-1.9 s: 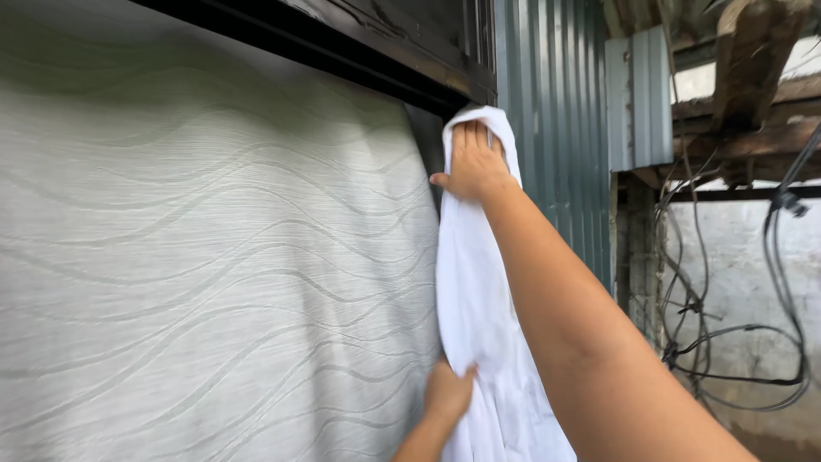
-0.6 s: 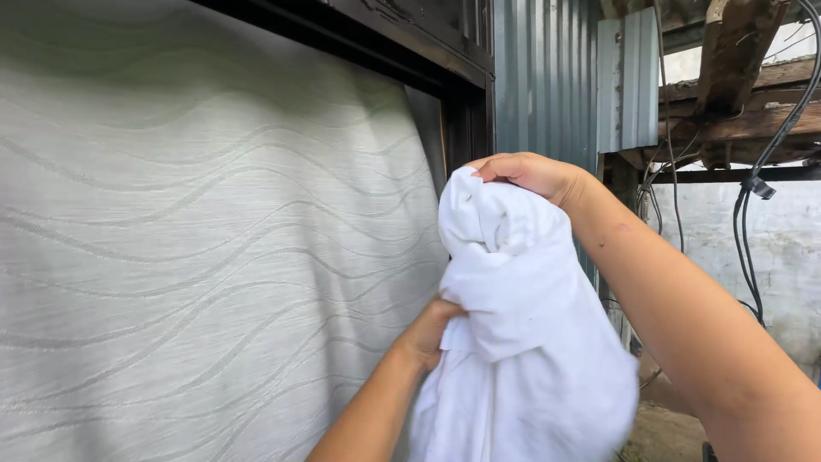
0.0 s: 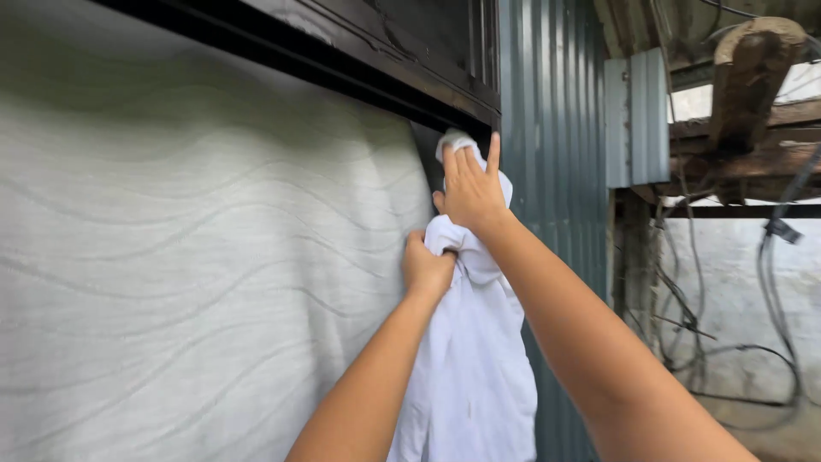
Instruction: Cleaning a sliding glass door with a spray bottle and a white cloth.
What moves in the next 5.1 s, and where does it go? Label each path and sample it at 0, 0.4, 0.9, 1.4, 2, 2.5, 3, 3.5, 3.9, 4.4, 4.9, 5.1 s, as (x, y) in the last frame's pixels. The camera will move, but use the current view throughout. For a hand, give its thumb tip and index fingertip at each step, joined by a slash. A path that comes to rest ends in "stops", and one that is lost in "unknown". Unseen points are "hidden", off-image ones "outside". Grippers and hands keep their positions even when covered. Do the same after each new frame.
white cloth: (472, 308) (472, 294) (469, 325) (455, 356) outside outside outside outside outside outside outside (551, 452)
left hand: (451, 246)/(429, 238) (459, 240)/(442, 228) (460, 289)/(446, 274) (445, 293)/(431, 280) (440, 437)/(434, 404) outside/(504, 440) outside outside outside outside (589, 348)/(593, 354) (526, 321)/(538, 323)
right hand: (431, 196)/(444, 145) (450, 172)/(458, 111) (464, 223)/(459, 192) (454, 229)/(452, 202) (480, 392)/(457, 343) (619, 430)/(591, 383) outside/(673, 425) outside outside outside (604, 443)/(610, 433) (591, 369)/(593, 387)

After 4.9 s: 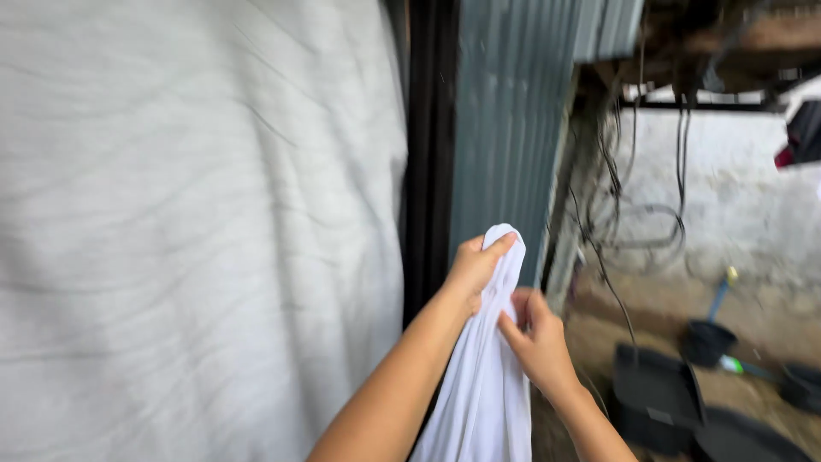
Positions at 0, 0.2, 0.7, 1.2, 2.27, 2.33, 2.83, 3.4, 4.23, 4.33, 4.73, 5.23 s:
white cloth: (485, 366) (469, 318) (434, 199) (427, 176) (441, 206) (442, 199) (439, 258) (456, 208) (427, 331) (424, 366) (428, 414) (522, 423)
left hand: (512, 236)/(515, 242) (460, 212)/(472, 215) (419, 220)/(411, 200) (416, 172)/(411, 156) (423, 198)/(418, 185) (425, 191)/(416, 180) (430, 234)/(423, 223) (434, 191)/(423, 188) (410, 313)/(415, 303) (404, 335)/(407, 324) (417, 371)/(418, 354) (495, 435)/(477, 392)
right hand: (511, 310)/(518, 303) (510, 253)/(510, 268) (386, 40)/outside (390, 34)/outside (433, 64)/(423, 39) (433, 40)/(424, 19) (418, 156)/(414, 141) (421, 29)/(418, 7) (415, 254)/(410, 237) (409, 285)/(404, 269) (452, 311)/(444, 298) (565, 304)/(546, 286)

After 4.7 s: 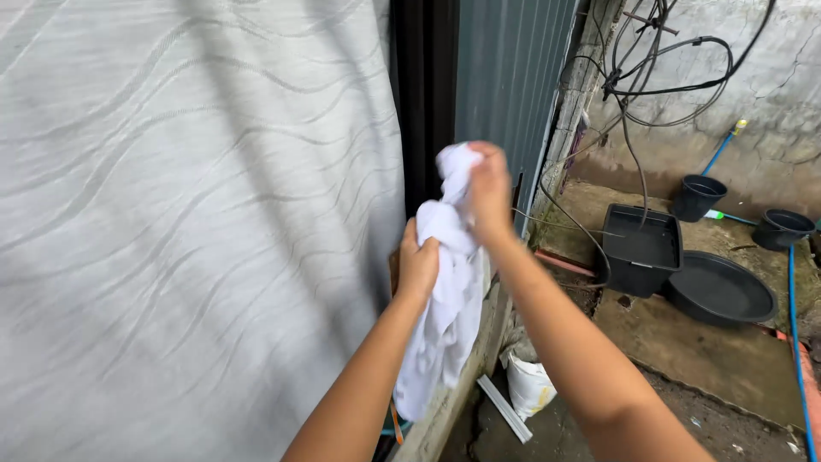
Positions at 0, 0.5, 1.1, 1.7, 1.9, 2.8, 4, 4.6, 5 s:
white cloth: (449, 276) (551, 281) (554, 285) (548, 160) (534, 106) (485, 147) (523, 338) (501, 309) (446, 139)
left hand: (435, 236)/(434, 218) (520, 292)/(501, 253) (462, 130)/(491, 131) (474, 116)/(463, 124) (439, 51)/(436, 64) (402, 43)/(407, 52) (426, 200)/(450, 198) (476, 244)/(474, 240) (427, 174)/(432, 171)
right hand: (472, 169)/(463, 154) (619, 150)/(597, 129) (613, 174)/(588, 160) outside outside (450, 58)/(456, 21) (573, 213)/(541, 196) (515, 188)/(512, 176) outside

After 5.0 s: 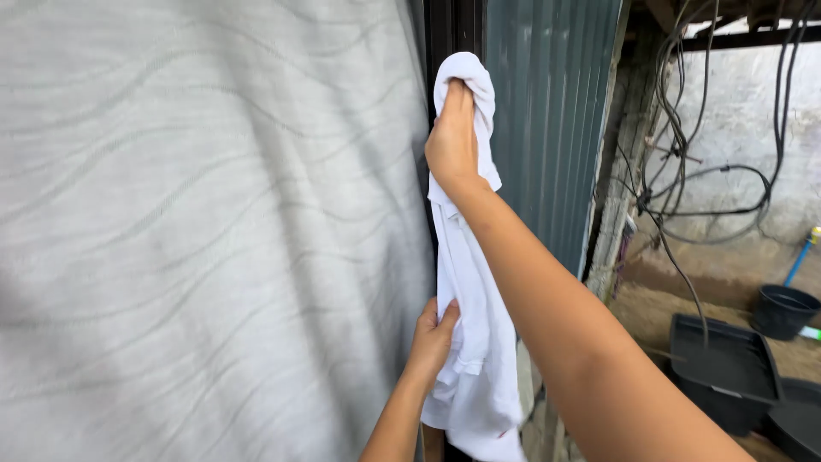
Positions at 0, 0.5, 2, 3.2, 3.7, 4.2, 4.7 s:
white cloth: (472, 276) (464, 278) (493, 387) outside (501, 400) (499, 452) outside
left hand: (455, 305)/(460, 299) (450, 334)/(457, 328) (459, 395)/(466, 382) outside (472, 426)/(473, 417) (472, 456)/(470, 446) outside
right hand: (441, 130)/(451, 84) (437, 190)/(438, 161) (446, 340)/(445, 313) (461, 427)/(452, 415) (477, 359)/(466, 347) (475, 420)/(464, 405) outside/(463, 454)

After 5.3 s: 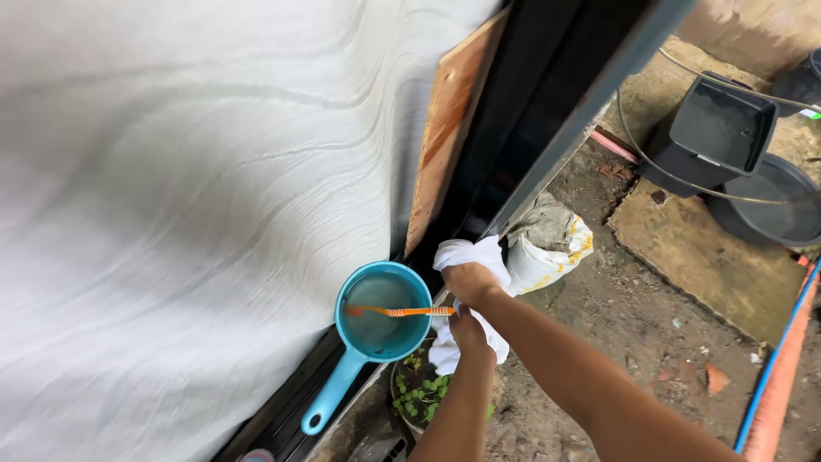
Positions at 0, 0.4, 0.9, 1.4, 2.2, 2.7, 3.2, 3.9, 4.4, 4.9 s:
white cloth: (471, 295) (505, 282) (801, 114) outside outside (658, 370) outside hidden hidden hidden
left hand: (461, 303)/(462, 300) (483, 290)/(481, 282) (569, 201)/(573, 176) (775, 299)/(661, 207) (680, 197)/(704, 182) (754, 298)/(707, 239) unknown
right hand: (458, 287)/(458, 283) (475, 246)/(478, 242) outside unknown

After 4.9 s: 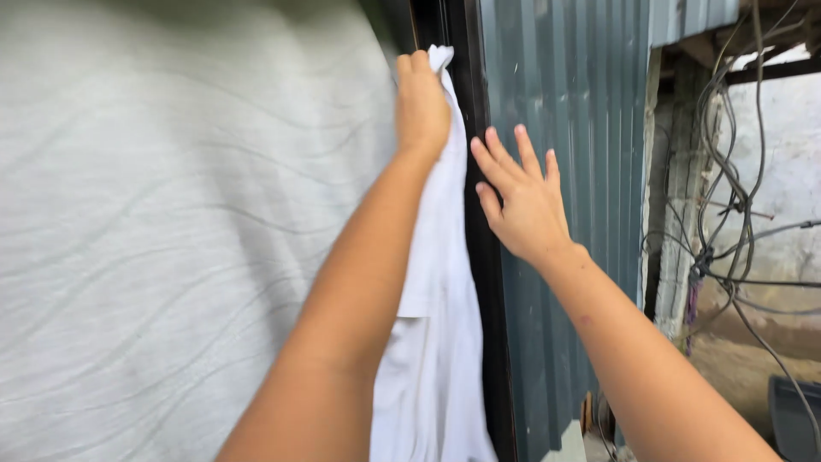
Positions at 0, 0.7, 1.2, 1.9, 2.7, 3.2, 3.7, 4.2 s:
white cloth: (436, 282) (462, 423) outside outside outside outside outside outside
left hand: (426, 83)/(424, 62) (452, 298)/(458, 278) (443, 376)/(453, 350) (451, 369)/(454, 338) outside (455, 445)/(453, 418) outside/(456, 453) outside/(451, 452)
right hand: (481, 189)/(473, 142) (499, 215)/(492, 192) unknown

